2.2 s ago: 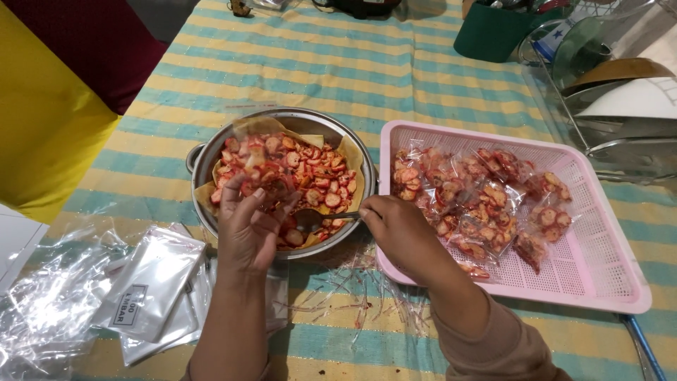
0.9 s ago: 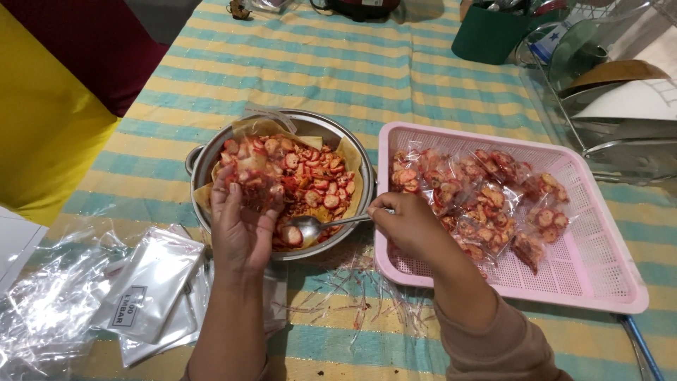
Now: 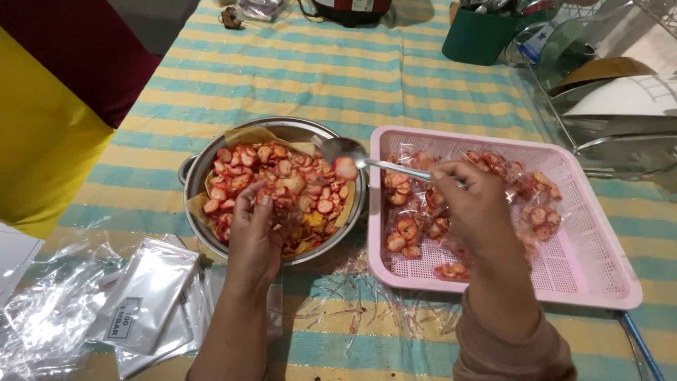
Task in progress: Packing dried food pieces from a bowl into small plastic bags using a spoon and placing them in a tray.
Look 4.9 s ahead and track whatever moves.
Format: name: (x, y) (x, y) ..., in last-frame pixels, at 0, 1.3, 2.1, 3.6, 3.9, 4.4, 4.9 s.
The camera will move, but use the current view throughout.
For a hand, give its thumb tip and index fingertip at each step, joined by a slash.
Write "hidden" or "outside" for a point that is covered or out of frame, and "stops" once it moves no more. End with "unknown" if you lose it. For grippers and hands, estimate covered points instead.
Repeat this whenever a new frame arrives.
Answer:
metal spoon: (379, 164) (333, 204) stops
small clear bag of red chips: (281, 194) (257, 176) (268, 179) (308, 192) (313, 199) (319, 201) (326, 205)
round red-edged chip: (345, 167) (343, 300) (347, 307) hidden hidden hidden hidden
left hand: (266, 197)/(262, 183) (230, 189)/(223, 181) (242, 191)/(237, 181) (282, 199)/(281, 184) (292, 201)/(289, 193) (296, 204)/(292, 186) (312, 220)/(306, 205)
right hand: (436, 186)/(426, 183) (359, 270)/(343, 264) (358, 307)/(353, 305) (357, 165)/(346, 152) (340, 207)/(342, 186) (347, 203)/(350, 188) (354, 199)/(351, 198)

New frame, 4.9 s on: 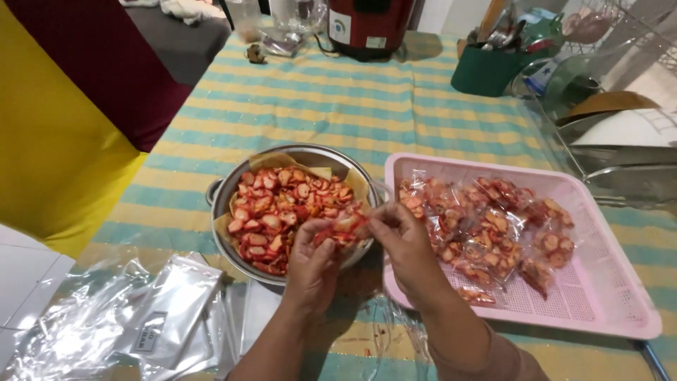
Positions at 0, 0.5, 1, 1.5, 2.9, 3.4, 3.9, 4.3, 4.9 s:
small clear bag of red chips: (346, 228) (348, 248) (350, 259) (348, 261) (364, 290) (366, 291) (368, 289) (348, 267) (345, 260)
left hand: (332, 241)/(326, 227) (321, 231)/(323, 229) (338, 240)/(334, 237) (342, 241)/(343, 222) (362, 265)/(367, 240) (363, 267)/(369, 242) (364, 268)/(369, 244) (335, 248)/(338, 223) (321, 238)/(323, 226)
right hand: (372, 222)/(369, 221) (361, 232)/(362, 224) (356, 235)/(357, 229) (380, 224)/(379, 201) (361, 242)/(362, 239) (368, 234)/(368, 239) (379, 225)/(380, 234) (475, 189)/(473, 187) (354, 246)/(349, 236)

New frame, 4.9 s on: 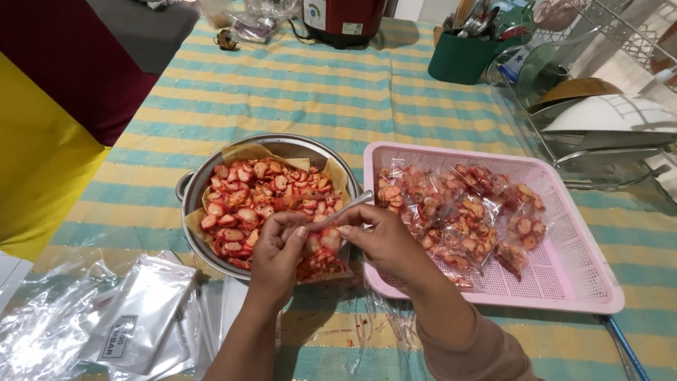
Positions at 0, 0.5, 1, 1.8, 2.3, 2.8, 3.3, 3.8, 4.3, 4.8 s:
left hand: (299, 230)/(300, 218) (304, 230)/(306, 223) (303, 233)/(303, 213) (305, 235)/(299, 241) (305, 236)/(298, 242) (305, 236)/(298, 244) (307, 239)/(298, 243) (298, 237)/(301, 240) (330, 255)/(303, 242) (328, 245)/(300, 233)
right hand: (332, 237)/(327, 226) (345, 229)/(341, 217) (354, 229)/(344, 220) (360, 228)/(350, 227) (360, 228)/(350, 229) (361, 230)/(351, 228) (363, 231)/(351, 230) (362, 229)/(351, 228) (361, 226)/(348, 224) (339, 231)/(336, 202)

